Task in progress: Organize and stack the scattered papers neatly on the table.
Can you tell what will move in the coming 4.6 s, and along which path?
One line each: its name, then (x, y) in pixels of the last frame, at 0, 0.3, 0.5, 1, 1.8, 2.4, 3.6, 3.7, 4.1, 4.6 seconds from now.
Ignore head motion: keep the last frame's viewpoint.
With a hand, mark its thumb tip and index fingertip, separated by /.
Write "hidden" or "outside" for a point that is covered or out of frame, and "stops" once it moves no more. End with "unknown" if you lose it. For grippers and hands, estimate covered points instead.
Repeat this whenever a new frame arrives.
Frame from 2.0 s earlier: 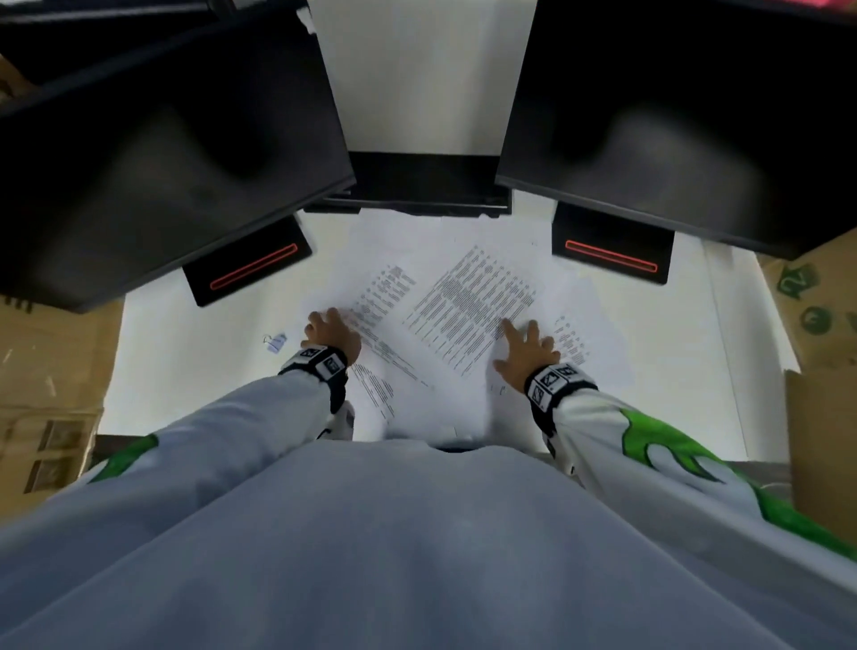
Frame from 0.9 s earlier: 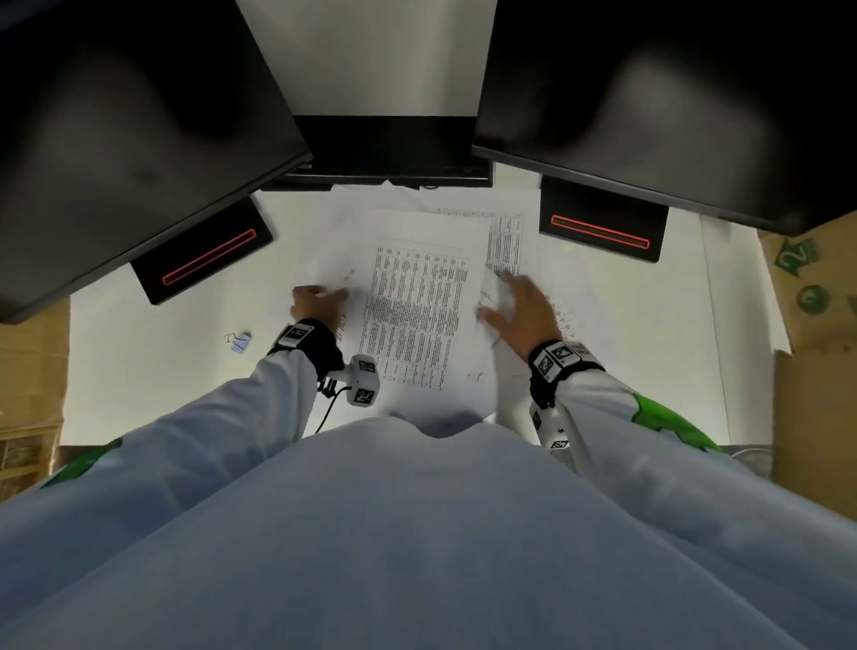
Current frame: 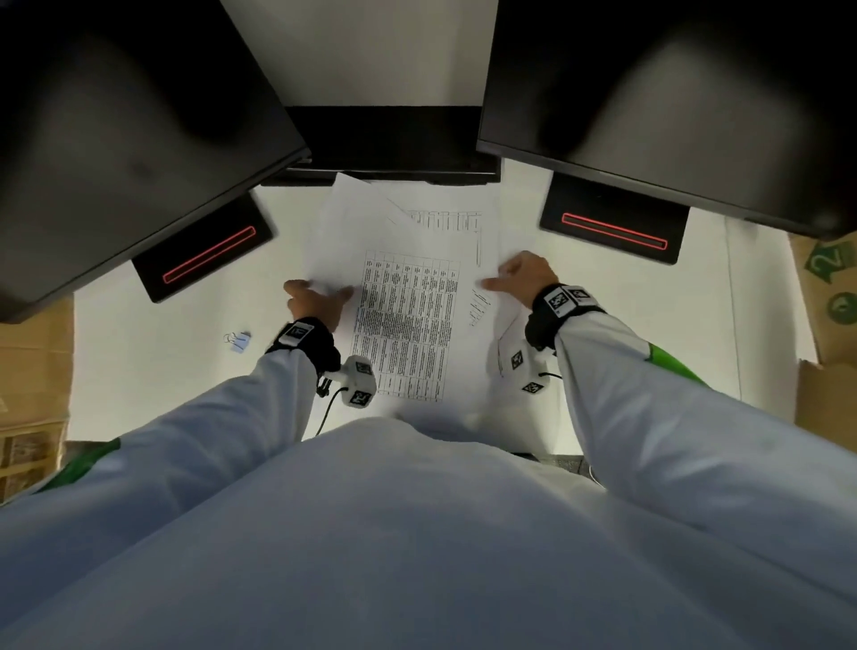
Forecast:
left hand: (355, 289)/(312, 288) (321, 303)/(287, 292) (338, 295)/(307, 296) (322, 310)/(303, 299) (358, 319)/(321, 322) (380, 335)/(352, 335) (294, 329)/(284, 334) (297, 330)/(288, 333) (347, 311)/(327, 318) (366, 333)/(355, 337)
right hand: (477, 283)/(503, 274) (476, 285)/(530, 264) (460, 278)/(508, 266) (480, 306)/(520, 293) (450, 327)/(477, 325) (447, 331)/(475, 317) (484, 325)/(502, 318) (479, 327)/(499, 320) (450, 322)/(485, 303) (449, 324)/(478, 317)

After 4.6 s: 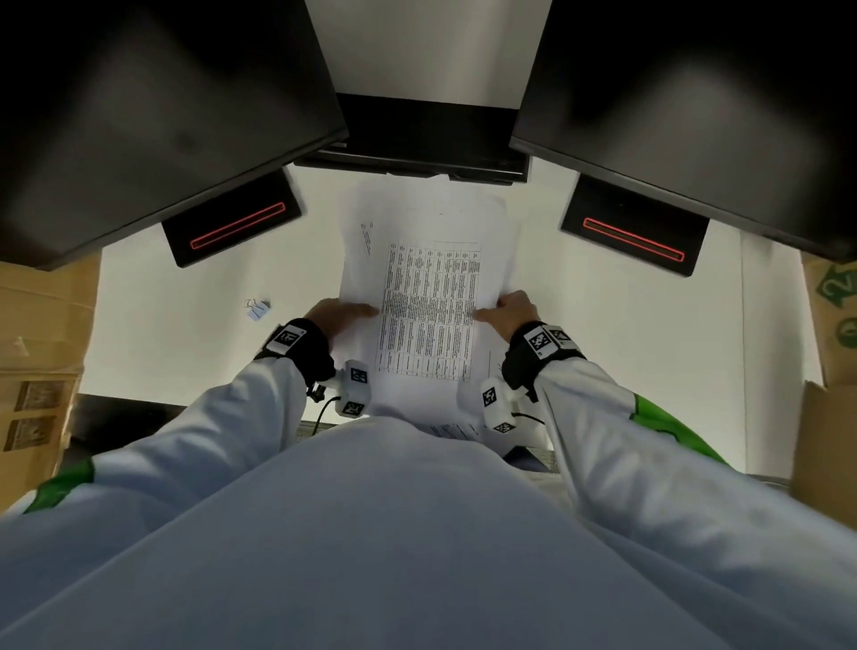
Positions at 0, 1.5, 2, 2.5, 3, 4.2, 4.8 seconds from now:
stack of printed papers: (427, 303) (401, 309) (414, 316) (420, 302) (423, 289) (427, 274) (446, 165)
left hand: (386, 311)/(373, 317) (355, 334)/(349, 330) (374, 332)/(375, 319) (381, 331)/(388, 320) (374, 310)/(374, 310) (403, 289)/(405, 275) (391, 216)/(386, 196)
right hand: (465, 314)/(493, 311) (450, 310)/(465, 287) (442, 341)/(453, 327) (522, 331)/(518, 317) (573, 299)/(567, 285) (490, 290)/(527, 270) (506, 208)/(523, 183)

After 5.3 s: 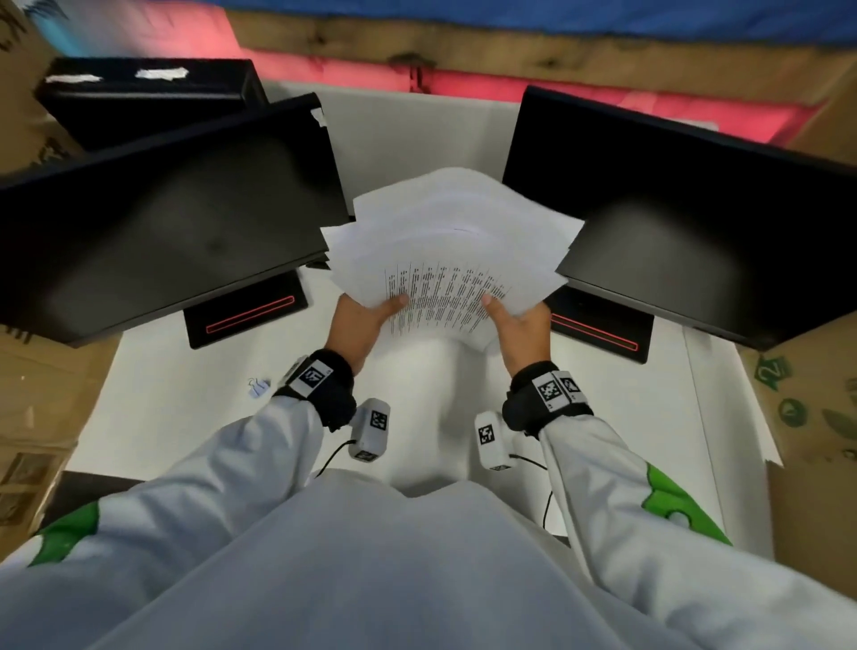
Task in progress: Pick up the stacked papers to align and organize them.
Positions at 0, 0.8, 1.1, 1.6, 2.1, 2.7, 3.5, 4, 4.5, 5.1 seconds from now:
stack of printed papers: (446, 265) (440, 286) (448, 303) (436, 312) (421, 362) (425, 322) (428, 316) (433, 290) (438, 319) (444, 321)
left hand: (408, 300)/(394, 278) (388, 281)/(373, 253) (363, 261)/(346, 222) (378, 286)/(383, 278) (368, 354)/(360, 342) (355, 295)/(336, 296) (351, 309)/(344, 296) (368, 280)/(354, 270) (361, 312)/(358, 290) (404, 297)/(416, 289)
right hand: (485, 298)/(493, 289) (489, 293)/(505, 264) (496, 276)/(499, 265) (504, 319)/(514, 301) (487, 358)/(492, 338) (499, 333)/(508, 313) (506, 320)/(512, 301) (492, 298)/(516, 287) (511, 325)/(528, 307) (488, 320)/(492, 280)

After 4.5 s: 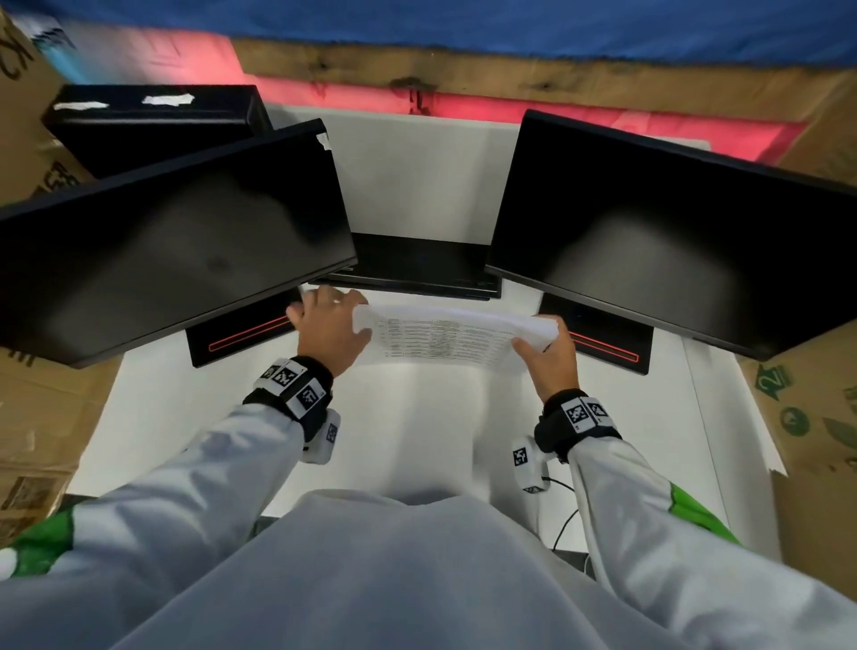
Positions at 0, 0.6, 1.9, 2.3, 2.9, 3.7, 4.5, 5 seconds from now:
stack of printed papers: (442, 335) (448, 338) (448, 294) (446, 300) (449, 290) (444, 292) (437, 298) (437, 305)
left hand: (365, 329)/(362, 307) (408, 314)/(419, 306) (401, 306)/(398, 290) (397, 247)/(396, 259) (384, 225)/(396, 250) (394, 271)/(390, 250) (378, 276)/(377, 260) (374, 294)/(377, 279)
right hand: (515, 340)/(530, 322) (492, 336)/(494, 296) (495, 316)/(492, 294) (490, 296)/(497, 282) (512, 246)/(488, 250) (498, 295)/(495, 285) (493, 281)/(495, 267) (499, 290)/(495, 273)

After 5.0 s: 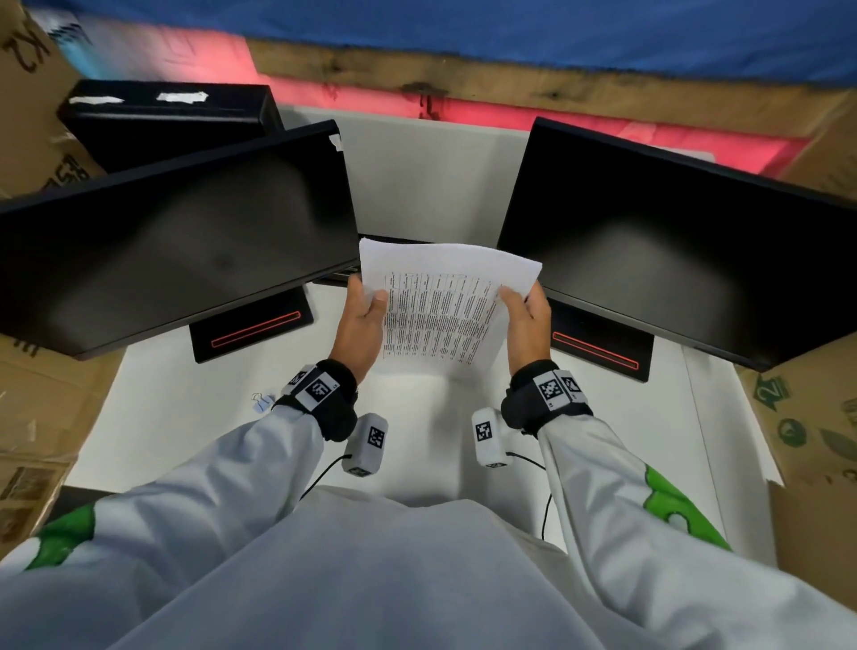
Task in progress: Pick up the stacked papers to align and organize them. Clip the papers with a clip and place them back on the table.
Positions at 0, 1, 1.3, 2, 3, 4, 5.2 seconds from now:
stack of printed papers: (442, 307) (416, 367) (431, 357) (438, 293) (425, 297) (415, 328) (446, 315)
light blue binder clip: (264, 401) (264, 401) (264, 401) (264, 401) (264, 401) hidden (379, 241)
left hand: (381, 294)/(384, 279) (361, 335)/(350, 328) (343, 288)/(349, 287) (390, 311)/(391, 296) (371, 282)/(375, 268) (267, 404)/(254, 405) (377, 246)/(372, 235)
right hand: (504, 294)/(501, 277) (462, 336)/(454, 327) (476, 325)/(467, 312) (481, 302)/(479, 285) (475, 297)/(472, 290) (465, 326)/(452, 308) (499, 309)/(478, 286)

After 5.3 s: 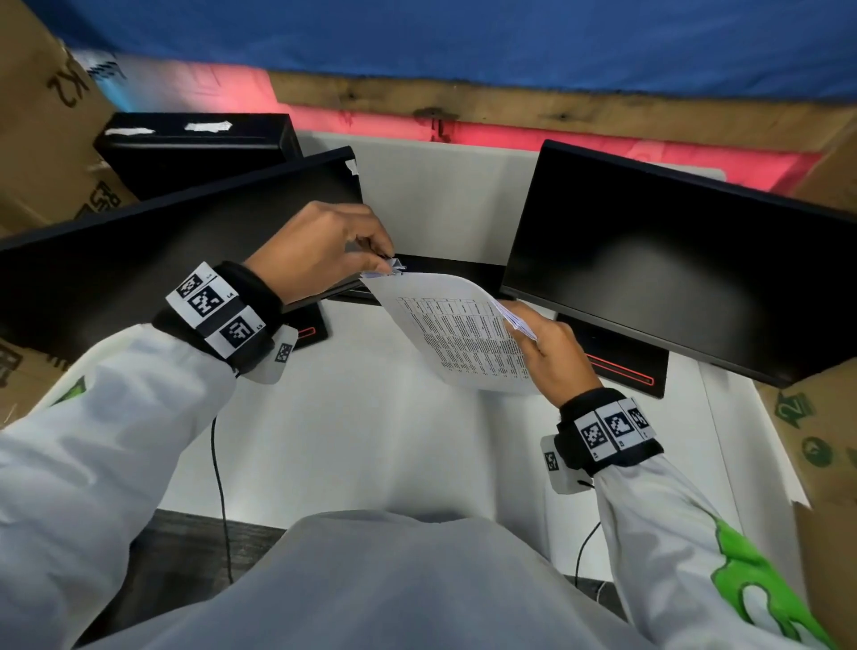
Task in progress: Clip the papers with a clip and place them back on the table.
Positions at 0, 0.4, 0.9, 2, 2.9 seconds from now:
stack of printed papers: (458, 332) (459, 328) (462, 328) (533, 387) (591, 472)
light blue binder clip: (395, 265) (393, 277) (398, 273) (532, 265) (595, 381)
left hand: (390, 269)/(386, 258) (390, 279)/(386, 269) (393, 272)/(389, 264) (467, 336)/(474, 332) (540, 446)/(532, 435)
right hand: (513, 327)/(490, 303) (528, 335)/(494, 304) (532, 339)/(494, 306) (589, 349)/(581, 332) (670, 495)/(664, 476)

